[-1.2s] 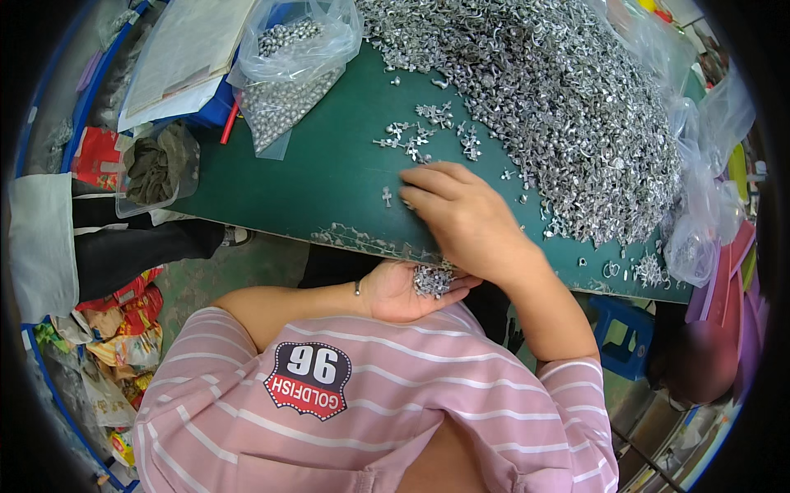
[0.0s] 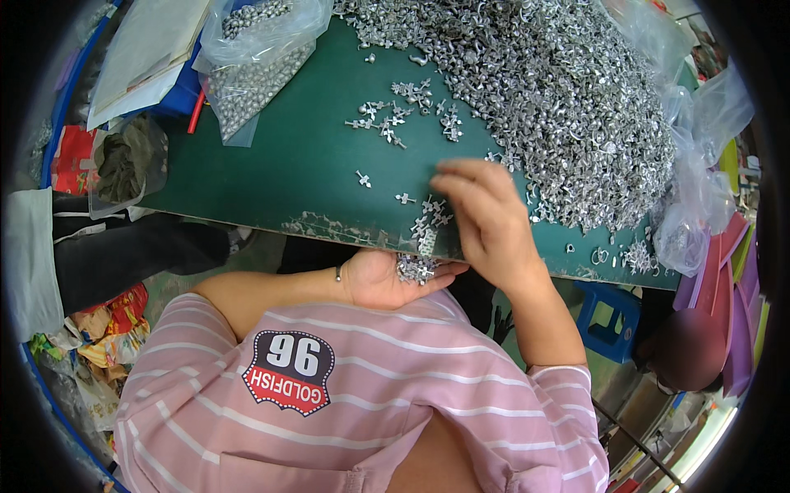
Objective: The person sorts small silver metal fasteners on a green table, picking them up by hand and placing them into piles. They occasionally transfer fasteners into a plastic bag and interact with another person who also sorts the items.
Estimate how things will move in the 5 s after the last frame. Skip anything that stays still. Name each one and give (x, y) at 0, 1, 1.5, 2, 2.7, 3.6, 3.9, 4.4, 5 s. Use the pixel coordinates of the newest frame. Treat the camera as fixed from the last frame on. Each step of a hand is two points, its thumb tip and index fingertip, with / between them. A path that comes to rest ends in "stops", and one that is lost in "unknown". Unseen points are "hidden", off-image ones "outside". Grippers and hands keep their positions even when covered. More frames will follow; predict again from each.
bunch of silver cross-shaped fasteners: (383, 121) (383, 121) (383, 121) (375, 114) (403, 188) (403, 188) (395, 191) (397, 205) (401, 203)
right hand: (464, 202)/(445, 175) (456, 197)/(451, 182) (444, 231)/(429, 195) (407, 181)/(390, 143) (466, 226)/(444, 190) (441, 227)/(432, 200) (430, 209)/(420, 186) (437, 222)/(424, 201) (450, 234)/(436, 211)

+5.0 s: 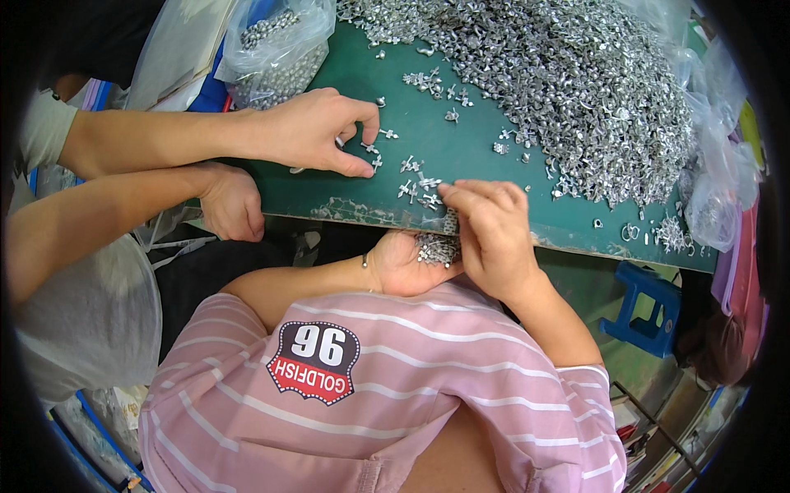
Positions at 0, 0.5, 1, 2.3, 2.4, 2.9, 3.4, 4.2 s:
left hand: (439, 204)/(471, 204) (439, 209)/(475, 216) (440, 210)/(475, 218) (438, 208)/(474, 220) (438, 209)/(473, 220) (440, 211)/(472, 218) (436, 211)/(466, 211) (433, 214)/(467, 224)
right hand: (471, 214)/(453, 191) (468, 135)/(463, 127) (461, 108)/(457, 98) (436, 92)/(438, 89) (439, 87)/(440, 85) (467, 90)/(455, 83) (454, 209)/(431, 178) (482, 215)/(465, 186)

